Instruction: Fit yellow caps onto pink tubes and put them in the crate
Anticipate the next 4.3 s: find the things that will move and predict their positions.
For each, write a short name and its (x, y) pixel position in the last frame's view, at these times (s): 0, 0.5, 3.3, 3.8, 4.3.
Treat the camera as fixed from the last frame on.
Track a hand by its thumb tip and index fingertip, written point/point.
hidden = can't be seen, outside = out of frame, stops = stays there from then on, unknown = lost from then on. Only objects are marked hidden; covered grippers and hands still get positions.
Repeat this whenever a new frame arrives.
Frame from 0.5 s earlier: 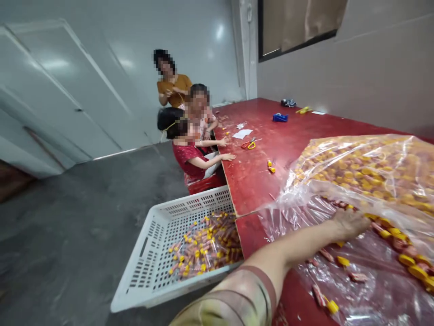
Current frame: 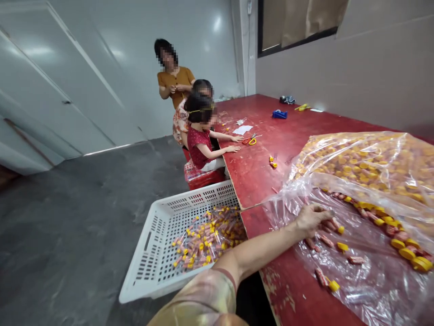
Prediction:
yellow cap with pink stem: (334, 225) (398, 322) hidden hidden hidden
left hand: (338, 213)/(331, 217) (401, 320)/(385, 305) (357, 208)/(355, 210) (345, 206)/(348, 207) (374, 261)/(365, 255)

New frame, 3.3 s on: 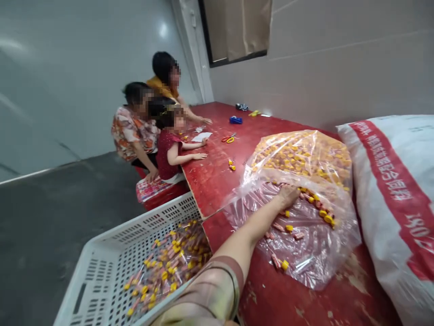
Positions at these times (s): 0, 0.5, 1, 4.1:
left hand: (296, 193)/(296, 195) (289, 193)/(291, 194) (304, 235)/(300, 232) (315, 307)/(318, 307)

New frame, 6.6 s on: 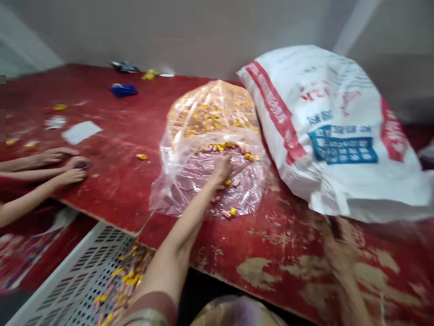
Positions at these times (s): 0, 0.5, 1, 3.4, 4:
yellow cap with pink stem: hidden (266, 229) (255, 241) hidden hidden
clear pinkish tube: (334, 225) (279, 233) (266, 245) hidden hidden
left hand: (234, 164)/(237, 163) (270, 231)/(265, 223) (255, 241)/(258, 236) (218, 161)/(221, 161) (261, 219)/(257, 217)
right hand: (324, 223)/(319, 217) (281, 239)/(275, 229) (263, 246)/(259, 239) (349, 205)/(350, 208) (283, 241)/(280, 230)

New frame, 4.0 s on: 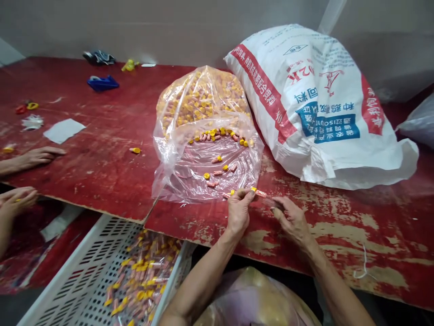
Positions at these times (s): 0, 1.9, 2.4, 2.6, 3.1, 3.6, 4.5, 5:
clear pinkish tube: hidden hidden hidden hidden (319, 198) (285, 206) hidden hidden
right hand: (276, 209)/(274, 200) (332, 161)/(333, 164) unknown

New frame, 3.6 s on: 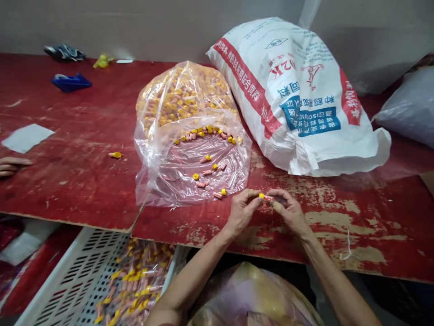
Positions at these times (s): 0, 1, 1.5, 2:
left hand: (262, 199)/(264, 196) (149, 233)/(155, 233) (197, 134)/(202, 131) (204, 160)/(200, 157)

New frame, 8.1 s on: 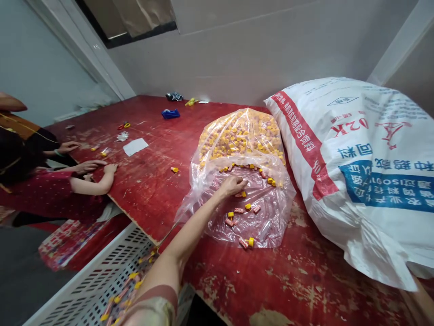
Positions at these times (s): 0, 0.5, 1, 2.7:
left hand: (244, 180)/(240, 185) (234, 171)/(237, 170) (241, 206)/(237, 206) (158, 272)/(164, 268)

